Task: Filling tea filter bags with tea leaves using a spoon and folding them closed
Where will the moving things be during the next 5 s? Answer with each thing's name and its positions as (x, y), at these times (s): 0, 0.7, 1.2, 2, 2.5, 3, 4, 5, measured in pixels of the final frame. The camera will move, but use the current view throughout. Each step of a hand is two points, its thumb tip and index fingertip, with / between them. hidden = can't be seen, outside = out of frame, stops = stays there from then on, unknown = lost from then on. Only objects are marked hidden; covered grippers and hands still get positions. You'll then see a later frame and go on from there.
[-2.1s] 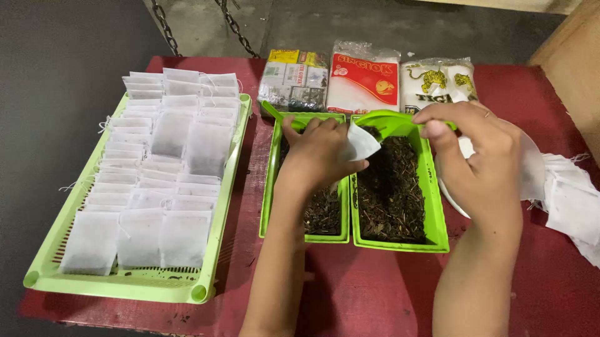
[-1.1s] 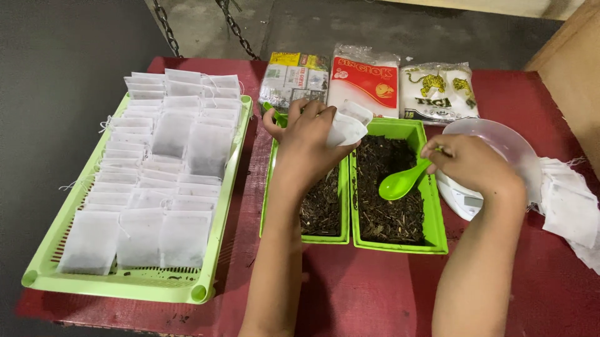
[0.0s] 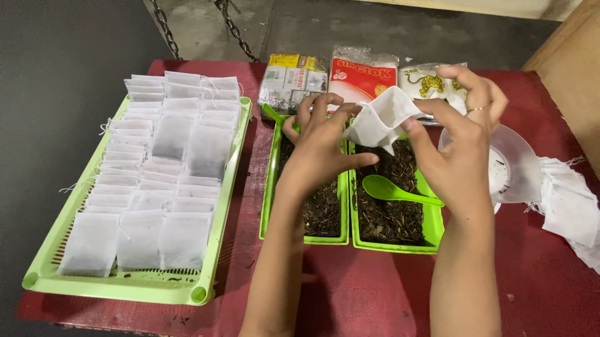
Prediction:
white tea filter bag: (382, 120) (378, 113) (391, 93) (408, 114) (403, 107) (397, 118) (388, 98) (389, 114)
left hand: (376, 163)/(359, 113) (372, 132)/(367, 123) (362, 133)/(355, 132) (375, 146)/(365, 137) (370, 139)/(366, 139) (367, 132)/(357, 139) (375, 134)/(368, 131) (373, 130)/(369, 124)
right hand: (403, 116)/(411, 113) (375, 140)/(376, 123) (385, 132)/(386, 126) (372, 146)/(385, 104) (390, 125)/(391, 127) (384, 134)/(382, 115) (379, 136)/(382, 131) (385, 135)/(380, 127)

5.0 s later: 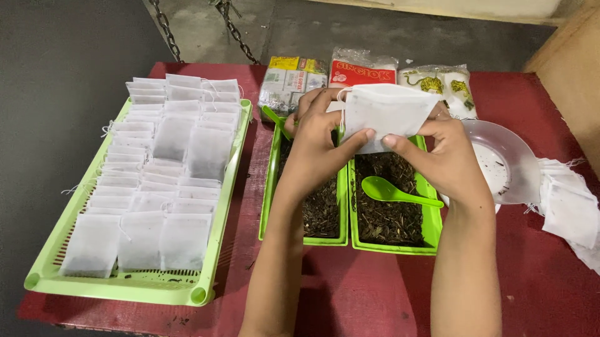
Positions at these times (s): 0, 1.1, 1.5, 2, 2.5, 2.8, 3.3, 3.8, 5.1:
white tea filter bag: (386, 115) (382, 138) (390, 146) (380, 142) (380, 134) (379, 137) (379, 141) (374, 151) (356, 124)
left hand: (371, 131)/(367, 126) (373, 131)/(368, 122) (384, 145)/(374, 127) (365, 130)/(364, 123) (375, 129)/(354, 122) (366, 127)/(356, 122) (380, 145)/(366, 122) (373, 134)/(369, 130) (355, 143)/(346, 132)
right hand: (383, 136)/(378, 128) (385, 135)/(386, 127) (387, 131)/(396, 128) (405, 124)/(388, 117) (393, 121)/(397, 114) (399, 122)/(407, 115) (391, 129)/(395, 126) (396, 132)/(397, 127) (425, 176)/(425, 178)

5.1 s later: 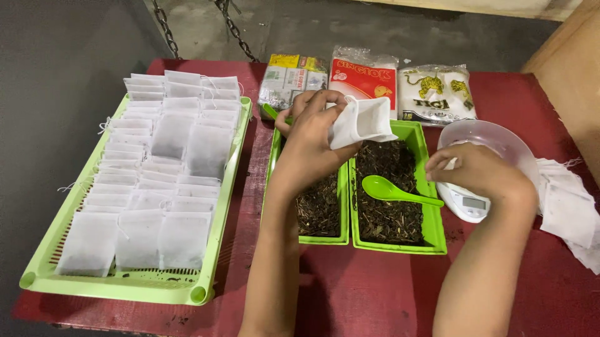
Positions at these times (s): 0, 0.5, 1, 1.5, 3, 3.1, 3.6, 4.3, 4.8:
white tea filter bag: (361, 123) (358, 115) (358, 116) (357, 119) (363, 138) (363, 142) (362, 149) (358, 157) (374, 141)
green plastic spoon: (396, 192) (396, 192) (388, 152) (407, 133) (406, 157) (411, 154) (420, 147) (432, 141) (423, 129)
left hand: (360, 142)/(350, 131) (347, 138)/(339, 120) (346, 140)/(340, 118) (346, 139)/(339, 122) (337, 154)/(338, 148) (335, 160)/(336, 153) (336, 166)/(335, 158) (328, 170)/(327, 170) (356, 155)/(356, 152)
right hand: (428, 176)/(427, 178) (409, 201)/(418, 192) (397, 149)/(394, 142) (418, 142)/(428, 143) (417, 137)/(427, 153) (424, 133)/(433, 138) (442, 125)/(447, 127) (485, 114)/(479, 122) (450, 118)/(451, 125)

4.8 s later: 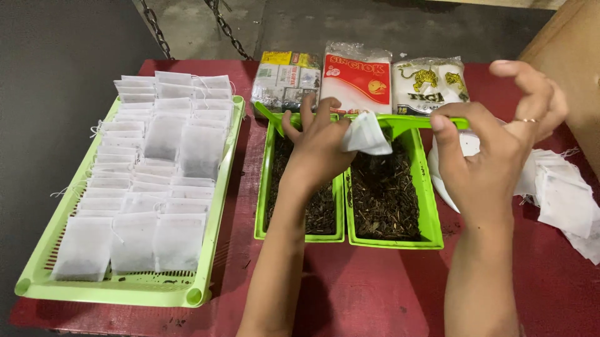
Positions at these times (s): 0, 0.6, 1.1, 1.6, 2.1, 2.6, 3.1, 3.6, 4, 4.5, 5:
white tea filter bag: (365, 136) (357, 110) (353, 110) (368, 117) (391, 126) (382, 116) (381, 104) (385, 94) (391, 95) (386, 101) (395, 99)
green plastic spoon: (411, 122) (460, 85) (398, 163) (388, 173) stops
left hand: (348, 150)/(347, 148) (358, 134)/(347, 116) (352, 133)/(340, 115) (367, 139)/(359, 123) (383, 150)/(374, 130) (367, 123)/(360, 140) (361, 145)/(344, 136) (363, 144)/(351, 136) (359, 139)/(347, 133) (368, 135)/(355, 121) (360, 128)/(358, 118)
right hand: (438, 109)/(440, 116) (536, 110)/(521, 105) (412, 136)/(422, 140) (394, 142)/(400, 119) (420, 112)/(423, 108) (413, 111)/(417, 108) (386, 124)/(388, 114) (374, 136)/(385, 125) (378, 128)/(379, 115) (373, 139)/(379, 118) (378, 136)/(388, 124)

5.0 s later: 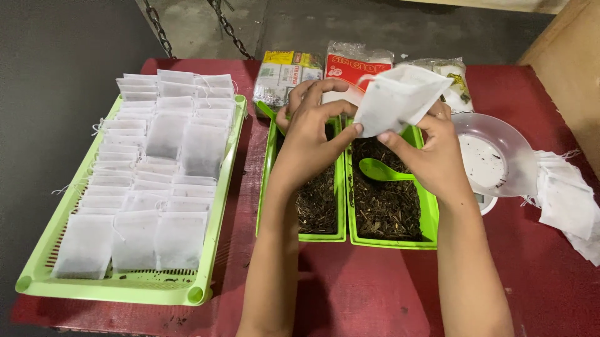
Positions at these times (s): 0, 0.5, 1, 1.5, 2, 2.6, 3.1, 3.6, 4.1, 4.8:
white tea filter bag: (396, 101) (395, 103) (390, 103) (403, 102) (393, 123) (397, 127) (394, 122) (403, 114) (395, 108) (388, 114)
left hand: (361, 130)/(359, 120) (377, 143)/(353, 122) (364, 128)/(354, 136) (376, 148)/(372, 131) (368, 159)/(363, 145) (380, 146)/(366, 138) (367, 131)/(365, 126) (381, 161)/(372, 145) (381, 136)/(374, 141) (369, 126)/(361, 128)
right hand: (379, 137)/(389, 126) (380, 134)/(380, 121) (373, 140)/(376, 118) (387, 132)/(388, 118) (379, 137)/(389, 104) (383, 139)/(391, 108) (386, 135)/(399, 101) (393, 132)/(397, 107) (396, 125)/(394, 113) (397, 123)/(402, 108)

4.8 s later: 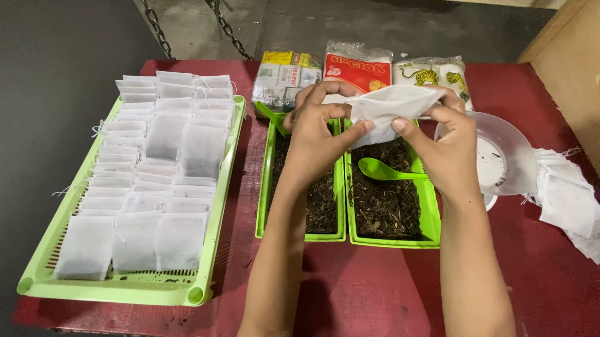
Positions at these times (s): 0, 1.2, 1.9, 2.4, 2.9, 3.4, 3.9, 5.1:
white tea filter bag: (387, 112) (380, 111) (382, 119) (435, 106) (520, 109) (504, 129) (492, 127) (494, 128)
left hand: (368, 125)/(359, 126) (355, 125)/(345, 125) (348, 129)/(345, 127) (401, 116)/(399, 114) (485, 107)/(487, 111) (468, 128)/(469, 131) (462, 124)/(463, 120) (474, 117)/(471, 115)
right hand: (395, 121)/(401, 106) (391, 126)/(400, 121) (397, 133)/(410, 132) (453, 118)/(460, 115) (529, 127)/(535, 125) (513, 146)/(518, 146) (525, 145)/(528, 136) (517, 131)/(525, 124)

